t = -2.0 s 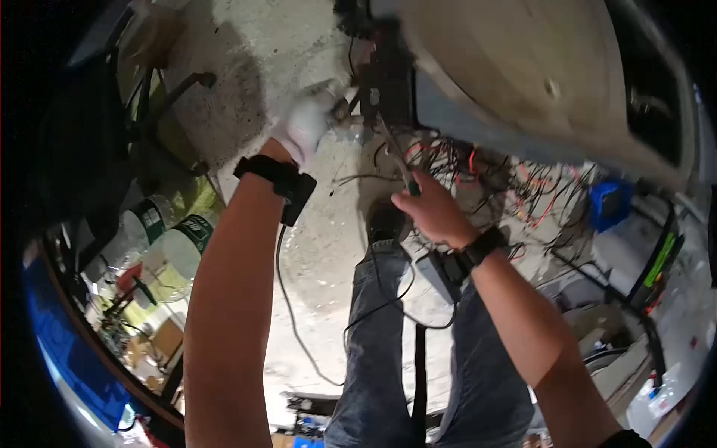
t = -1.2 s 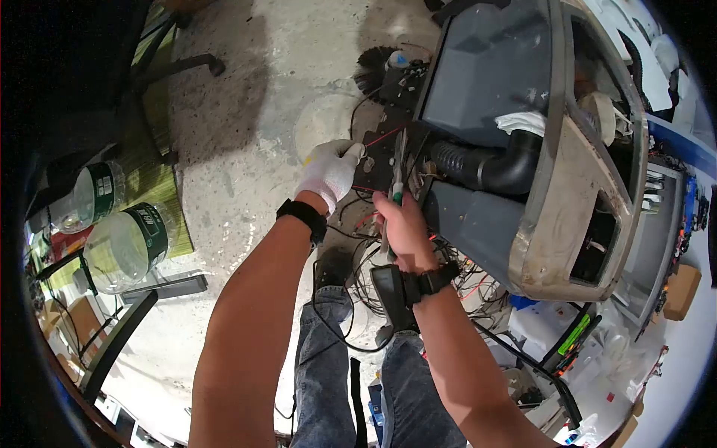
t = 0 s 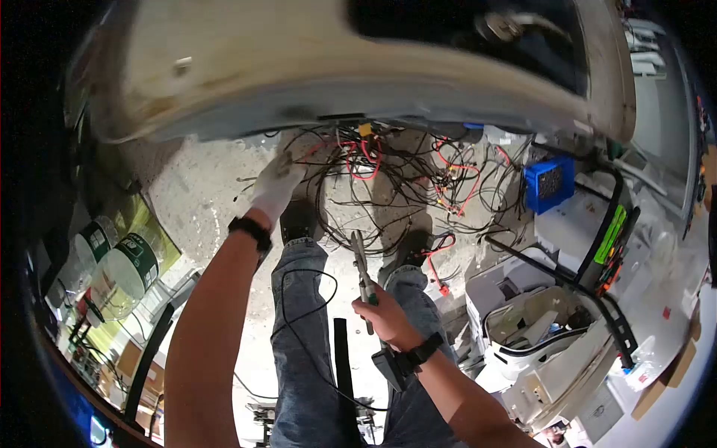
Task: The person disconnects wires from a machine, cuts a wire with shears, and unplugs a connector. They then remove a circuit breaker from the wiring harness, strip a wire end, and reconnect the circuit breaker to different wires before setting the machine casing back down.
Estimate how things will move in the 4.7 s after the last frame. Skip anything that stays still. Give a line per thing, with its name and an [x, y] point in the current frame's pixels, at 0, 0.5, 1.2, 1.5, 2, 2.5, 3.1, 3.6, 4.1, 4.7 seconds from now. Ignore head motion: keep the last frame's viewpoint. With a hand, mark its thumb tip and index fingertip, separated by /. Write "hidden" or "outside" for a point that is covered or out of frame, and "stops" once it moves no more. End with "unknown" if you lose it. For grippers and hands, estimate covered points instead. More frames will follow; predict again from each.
metal shears with green handles: [363, 274] [426, 285] [469, 288] [452, 283] [463, 278] [459, 288] [459, 288] [458, 290] [454, 291] [456, 296]
yellow connector with red and black wires: [365, 130] [365, 130] [365, 130] [365, 130] [365, 130] [365, 130] [365, 130] [365, 130] [362, 151] [354, 153]
left hand: [301, 167]/[293, 154] [323, 138]/[313, 143] [381, 253]/[363, 228] [338, 129]/[319, 112] [329, 136]/[324, 145] [346, 170]/[345, 180] [354, 156]/[332, 134] [358, 113]/[343, 115] [363, 139]/[368, 140] [359, 166]/[351, 160]
right hand: [353, 306]/[356, 297] [417, 309]/[415, 304] [458, 311]/[455, 305] [440, 316]/[439, 306] [454, 302]/[447, 299] [452, 308]/[444, 307] [450, 311]/[443, 307] [449, 312]/[443, 311] [448, 314]/[439, 307] [449, 318]/[440, 313]

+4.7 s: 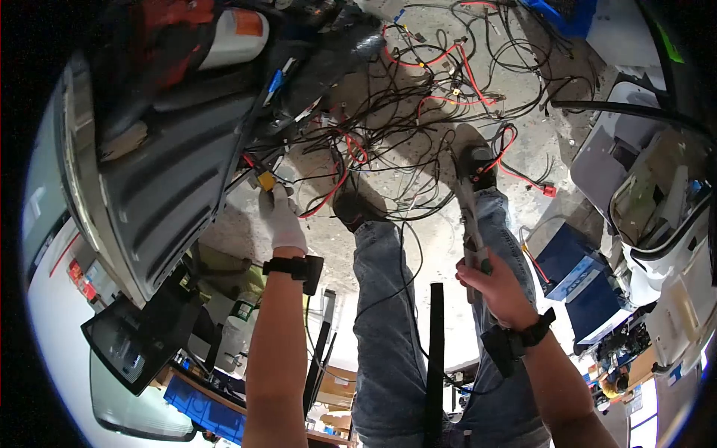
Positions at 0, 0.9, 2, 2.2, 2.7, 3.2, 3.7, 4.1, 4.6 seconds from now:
metal shears with green handles: [472, 232] [462, 227] [462, 221] [469, 219] [458, 217] [461, 215] [451, 221] [466, 230] [456, 208]
yellow connector with red and black wires: [267, 180] [247, 194] [274, 171] [277, 163] [269, 174] [274, 185] [269, 173] [274, 168] [278, 161]
left hand: [278, 184]/[277, 182] [239, 197]/[258, 198] [260, 160]/[275, 154] [252, 147]/[264, 142] [249, 162]/[258, 161] [267, 162]/[271, 170] [335, 237]/[346, 228] [335, 240]/[341, 229] [292, 177]/[298, 167]
right hand: [461, 270]/[461, 262] [451, 268]/[453, 261] [452, 259]/[454, 240] [458, 254]/[460, 236] [448, 255]/[451, 237] [451, 250]/[454, 233] [441, 258]/[446, 254] [453, 266]/[458, 249] [443, 249]/[458, 224]

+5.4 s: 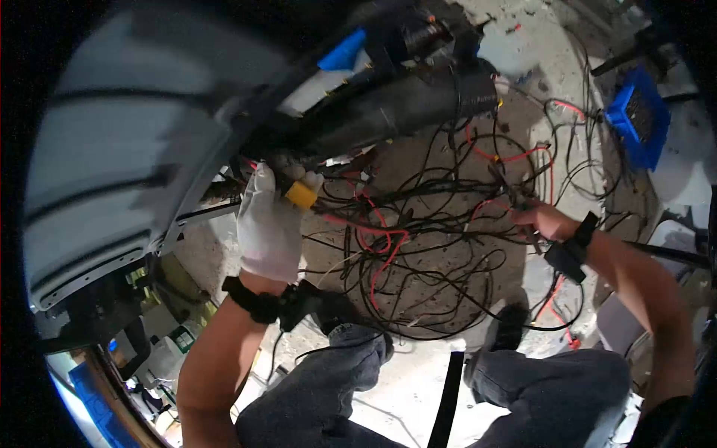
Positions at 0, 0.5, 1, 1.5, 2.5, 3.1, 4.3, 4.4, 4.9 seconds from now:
metal shears with green handles: [514, 196] [520, 216] [508, 210] [503, 226] [513, 226] [516, 225] [506, 215] [507, 217] [506, 224]
yellow connector with red and black wires: [300, 196] [297, 207] [295, 201] [306, 184] [295, 198] [282, 207] [289, 183] [288, 183] [295, 186]
left hand: [261, 169]/[282, 163] [272, 174]/[293, 177] [268, 190]/[259, 184] [223, 139]/[227, 134] [243, 136]/[255, 141] [234, 140]/[240, 161] [226, 118]/[238, 110] [228, 103]/[235, 96] [243, 91]/[256, 81]
right hand: [513, 218]/[510, 210] [514, 233]/[510, 227] [505, 232]/[501, 220] [506, 250]/[501, 235] [509, 243]/[503, 228] [512, 248]/[514, 223] [500, 247]/[493, 240] [500, 249]/[493, 241] [509, 258]/[503, 241]

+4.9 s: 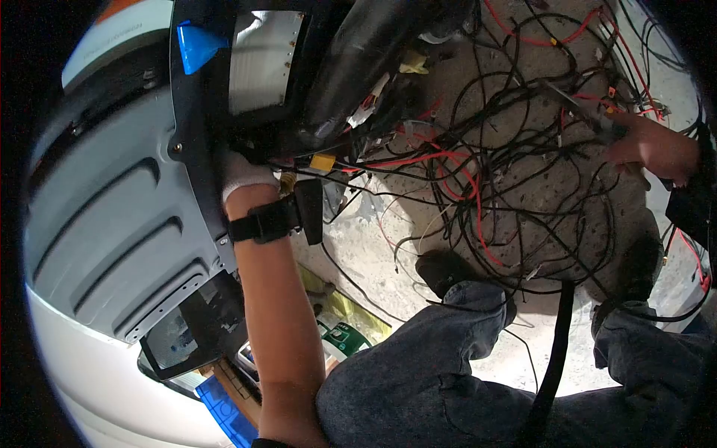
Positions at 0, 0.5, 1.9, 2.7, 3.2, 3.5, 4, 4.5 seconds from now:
metal shears with green handles: [598, 121] [582, 106] [536, 93] stops
yellow connector with red and black wires: [322, 164] [312, 185] [270, 172] [268, 168] [258, 175] [255, 179] [282, 178] [289, 181]
left hand: [219, 114]/[233, 97] [255, 158]/[272, 157] [298, 165]/[298, 145] [275, 165]/[301, 146] [276, 159]/[292, 159] [277, 159]/[293, 158] [280, 163]/[291, 171] [308, 171]/[316, 165]
right hand: [618, 171]/[604, 147] [604, 155]/[579, 131] [314, 191]/[340, 180] [318, 187]/[345, 191] [323, 193]/[355, 191] [317, 198]/[351, 197] [393, 168]/[399, 153] [562, 125]/[576, 100]

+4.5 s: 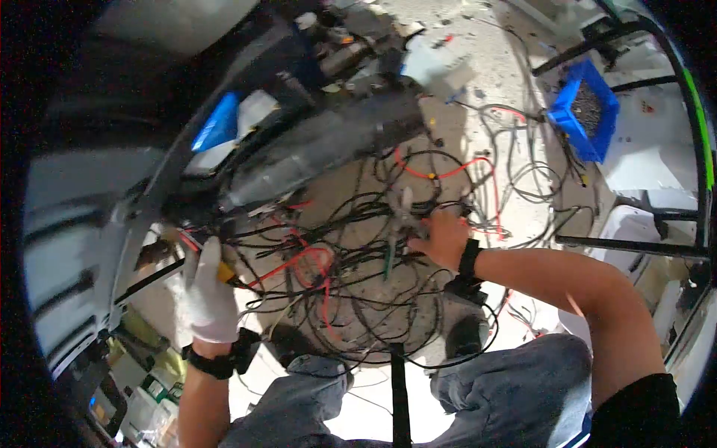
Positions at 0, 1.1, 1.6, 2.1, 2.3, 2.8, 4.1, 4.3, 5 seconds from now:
metal shears with green handles: [404, 223] [533, 180] [665, 186] hidden hidden outside [523, 425] [595, 381] [609, 401]
yellow connector with red and black wires: [224, 272] [177, 278] stops
long black cable: hidden [203, 275] [170, 322] [183, 292] [198, 269] [206, 259] [241, 258] [239, 268] [235, 303]
left hand: [213, 248]/[218, 243] [191, 319]/[177, 292] [121, 438]/[166, 446] [145, 369]/[166, 338] [153, 316]/[173, 298] [173, 297]/[197, 301] [235, 289]/[233, 269] [202, 287]/[184, 268] [243, 213]/[249, 212]
right hand: [415, 242]/[433, 224] [547, 205]/[547, 189] [649, 236]/[648, 224] [633, 380]/[582, 253] [590, 427]/[519, 331] [508, 428]/[479, 364] [470, 391]/[467, 361] [512, 379]/[504, 344] [555, 377]/[551, 343]

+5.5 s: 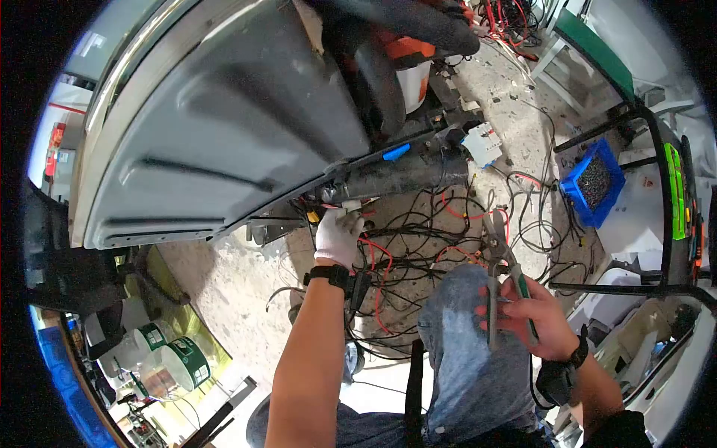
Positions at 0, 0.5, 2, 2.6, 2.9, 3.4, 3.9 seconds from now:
metal shears with green handles: [503, 269] [486, 261] hidden hidden hidden hidden hidden
left hand: [340, 211]/[344, 212] [333, 204]/[344, 202] [365, 212]/[353, 206] [369, 207]/[356, 199] [360, 207]/[357, 198] [345, 205]/[353, 203] [330, 210]/[340, 212]
right hand: [508, 307]/[505, 291] [495, 301]/[488, 279] [400, 223]/[391, 211] [381, 208]/[377, 200] [376, 213]/[377, 202] [363, 211]/[373, 208] [371, 212]/[380, 206]

